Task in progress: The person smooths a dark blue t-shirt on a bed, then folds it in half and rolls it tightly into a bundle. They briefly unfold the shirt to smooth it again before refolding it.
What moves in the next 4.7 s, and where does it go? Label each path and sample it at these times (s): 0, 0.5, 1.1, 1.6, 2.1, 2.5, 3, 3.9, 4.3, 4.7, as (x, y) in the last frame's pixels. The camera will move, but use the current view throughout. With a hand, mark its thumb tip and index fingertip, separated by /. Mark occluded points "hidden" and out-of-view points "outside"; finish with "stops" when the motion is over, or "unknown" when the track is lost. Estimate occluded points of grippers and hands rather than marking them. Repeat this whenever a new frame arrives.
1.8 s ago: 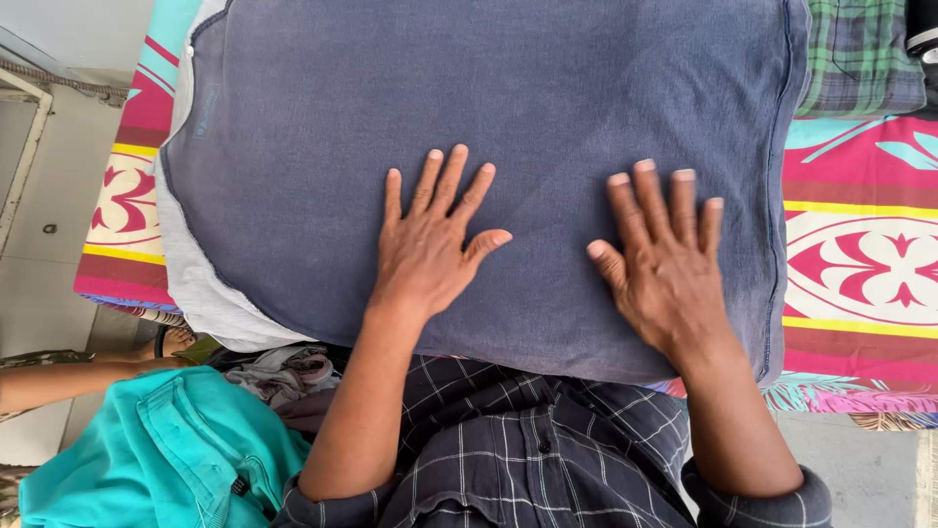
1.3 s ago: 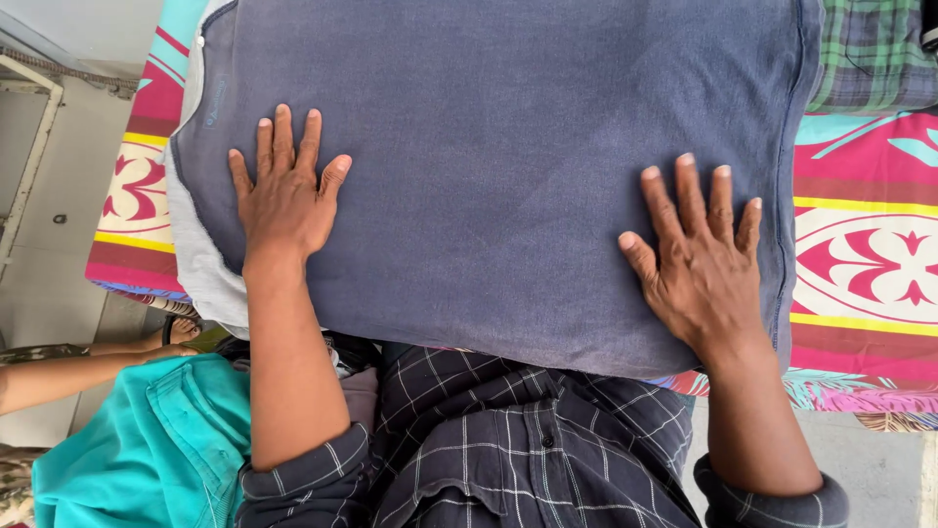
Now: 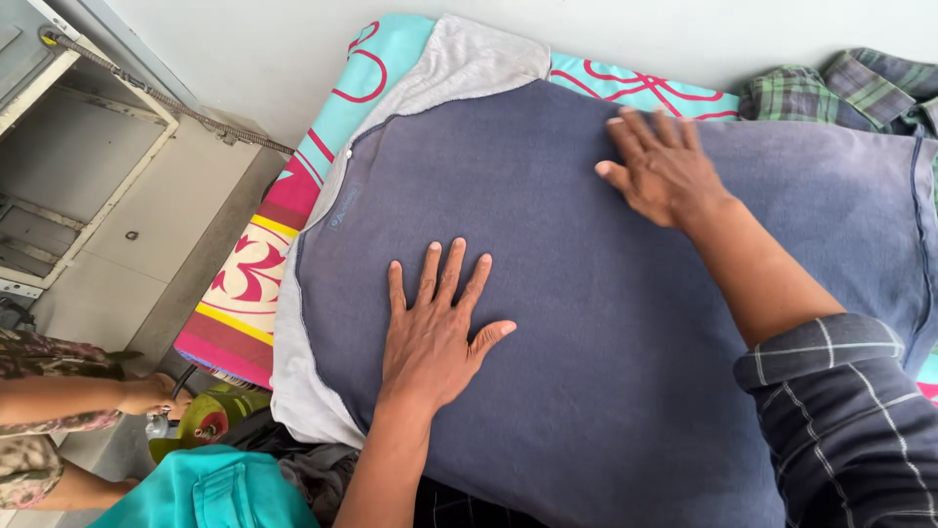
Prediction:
dark blue t-shirt with grey sleeves: (586, 293) (565, 282) (571, 284) (572, 285) (576, 279) (572, 277) (573, 273) (576, 266) stops
left hand: (516, 324)/(485, 261) (471, 295)/(430, 241) (345, 192)/(332, 202) (297, 178)/(291, 164) (361, 150)/(315, 114) (371, 136)/(342, 135) (366, 121)/(368, 124) (388, 87)/(382, 99) (403, 72)/(408, 74) (398, 49)/(394, 49)
right hand: (599, 165)/(611, 124) (529, 180)/(530, 140) stops

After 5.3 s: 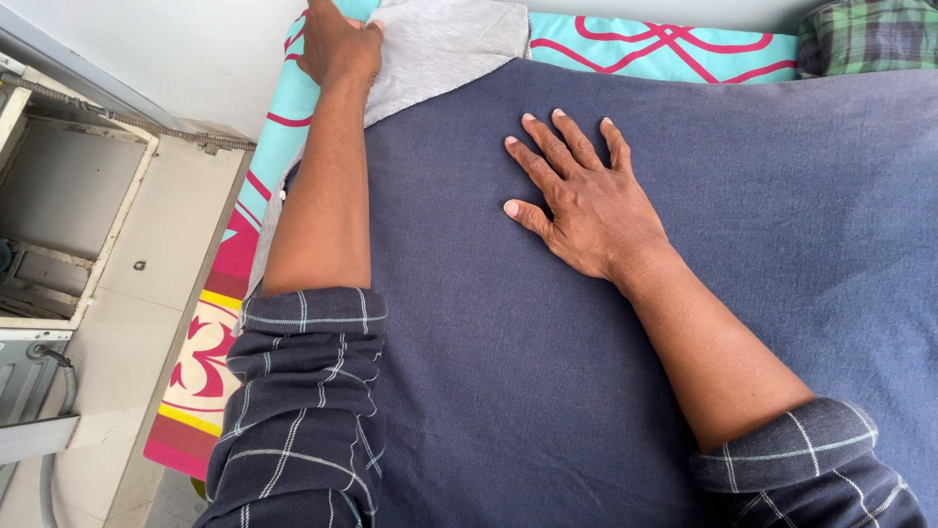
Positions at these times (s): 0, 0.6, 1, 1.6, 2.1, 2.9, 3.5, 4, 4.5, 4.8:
dark blue t-shirt with grey sleeves: (586, 290) (592, 289) (592, 287) (592, 283) (620, 302) (618, 300) (615, 297) (626, 299) (620, 336) (612, 363)
left hand: (375, 25)/(346, 12) outside outside outside (543, 63)/(539, 59) (534, 97)/(555, 47) (548, 92)/(545, 52) (624, 237)/(616, 145) (471, 273)/(445, 197) (425, 337)/(371, 264)
right hand: (509, 208)/(510, 142) (509, 205)/(512, 139) (512, 203)/(514, 138) (509, 204)/(512, 138) (576, 148)/(564, 113) (781, 92)/(808, 78) (796, 101)/(814, 76) outside (723, 244)/(742, 177) (680, 338)/(715, 267)

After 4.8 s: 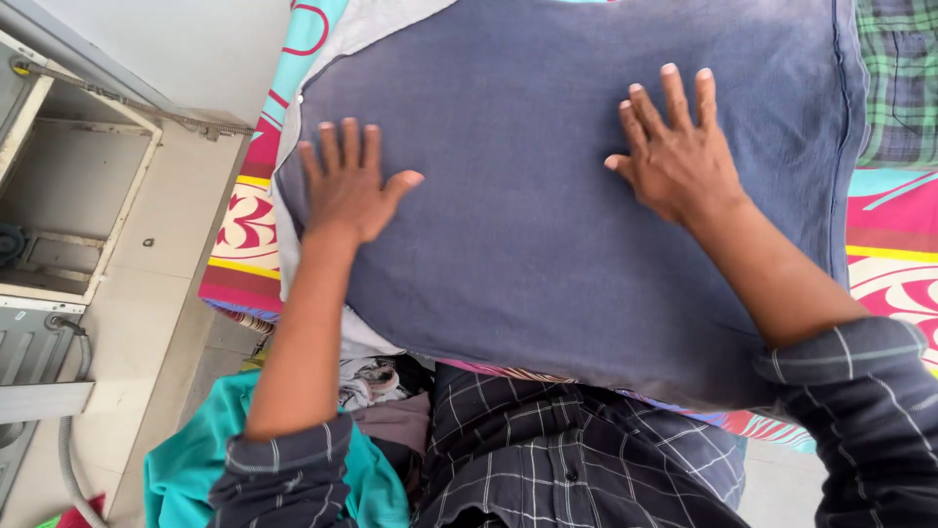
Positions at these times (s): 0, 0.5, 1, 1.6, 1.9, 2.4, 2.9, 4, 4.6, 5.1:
dark blue t-shirt with grey sleeves: (557, 188) (557, 194) (558, 202) (556, 198) (557, 197) (559, 199) (559, 199) (537, 208) (518, 185) (492, 175)
left hand: (417, 173)/(374, 131) (529, 283)/(509, 202) (584, 353)/(582, 241) (621, 387)/(617, 266) (561, 352)/(545, 246) (541, 300)/(508, 222) (540, 304)/(518, 231) (405, 273)/(376, 227) (298, 220)/(294, 226) (262, 204)/(259, 178)
right hand: (603, 162)/(623, 107) (608, 245)/(630, 179) (614, 284)/(627, 218) (617, 301)/(634, 236) (664, 289)/(694, 230) (657, 290)/(699, 232) (670, 286)/(707, 235) (638, 310)/(650, 245) (497, 292)/(479, 237) (320, 159)/(291, 148)

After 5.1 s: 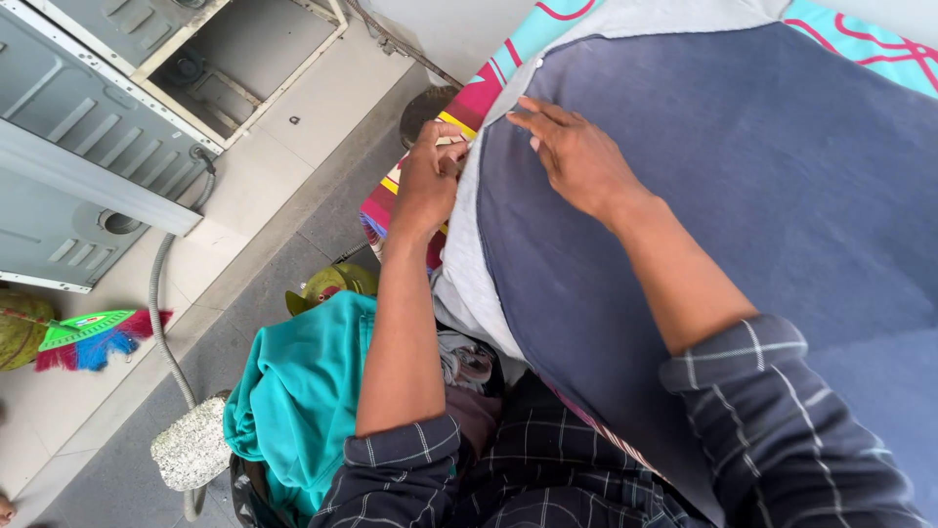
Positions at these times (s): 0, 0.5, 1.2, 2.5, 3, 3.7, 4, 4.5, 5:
dark blue t-shirt with grey sleeves: (703, 242) (693, 219) (693, 219) (683, 213) (680, 231) stops
left hand: (451, 158)/(462, 132) (493, 161)/(481, 116) (474, 126)/(478, 133) (486, 208)/(466, 148) (475, 284)/(477, 188) (423, 221)/(403, 240) (459, 199)/(449, 197) (469, 180)/(465, 189) (449, 143)/(435, 137)
right hand: (538, 145)/(515, 121) (505, 150)/(501, 143) (504, 148)/(503, 140) (484, 212)/(481, 177) (483, 210)/(483, 197) stops

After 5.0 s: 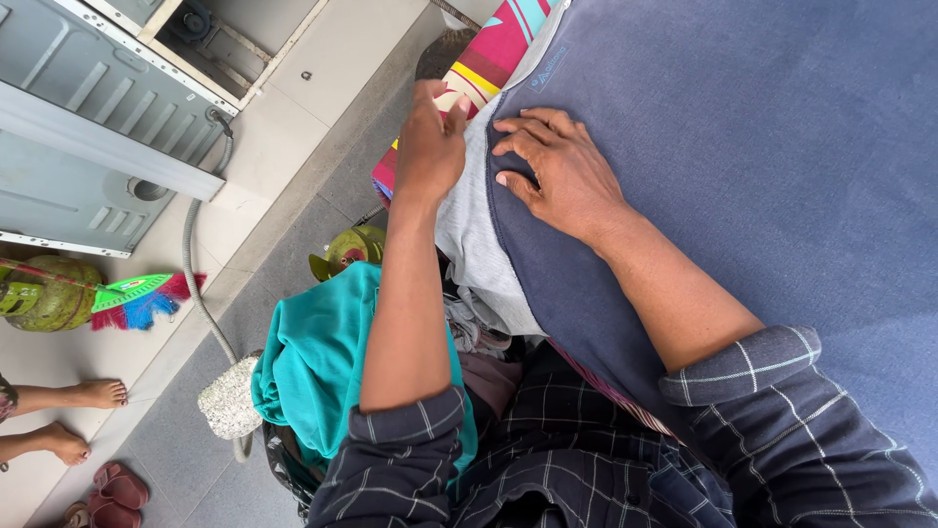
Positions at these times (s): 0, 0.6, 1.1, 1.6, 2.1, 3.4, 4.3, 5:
dark blue t-shirt with grey sleeves: (721, 198) (722, 200) (720, 201) (722, 200) (725, 201) (823, 246) (830, 273) (821, 275)
left hand: (462, 99)/(447, 92) (498, 95)/(505, 100) (478, 96)/(482, 63) (493, 98)/(486, 58) (488, 100)/(491, 21) (750, 264)/(761, 161) (830, 478)/(878, 358) (817, 446)/(836, 332)
right hand: (501, 177)/(497, 156) (502, 179)/(501, 156) (504, 179)/(500, 153) (503, 179)/(498, 151) (503, 179)/(498, 153) (830, 259)/(856, 187) (826, 414)/(888, 351) outside

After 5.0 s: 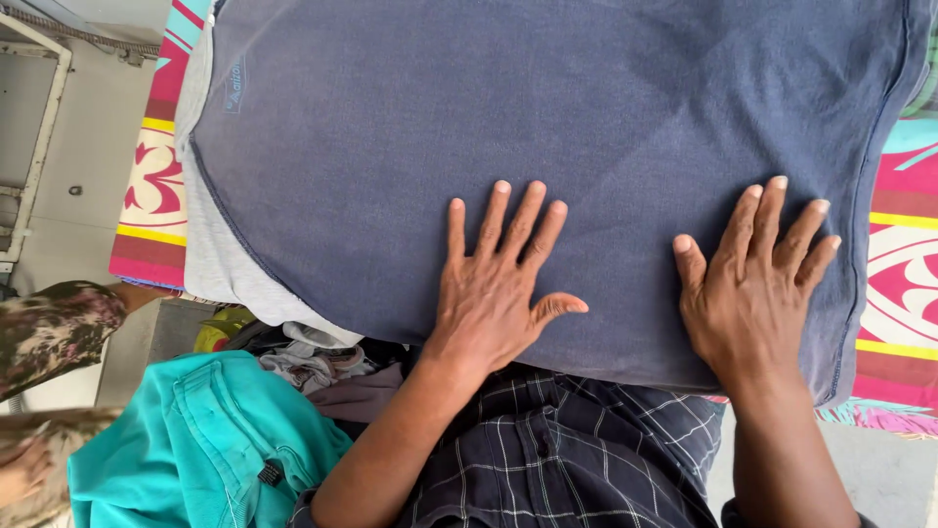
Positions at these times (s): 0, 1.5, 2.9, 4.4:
left hand: (589, 305)/(561, 204) (565, 380)/(590, 332) (628, 358)/(594, 321) (593, 324)/(576, 233)
right hand: (680, 242)/(756, 191) (603, 386)/(614, 281) (684, 332)/(683, 298) (661, 322)/(674, 232)

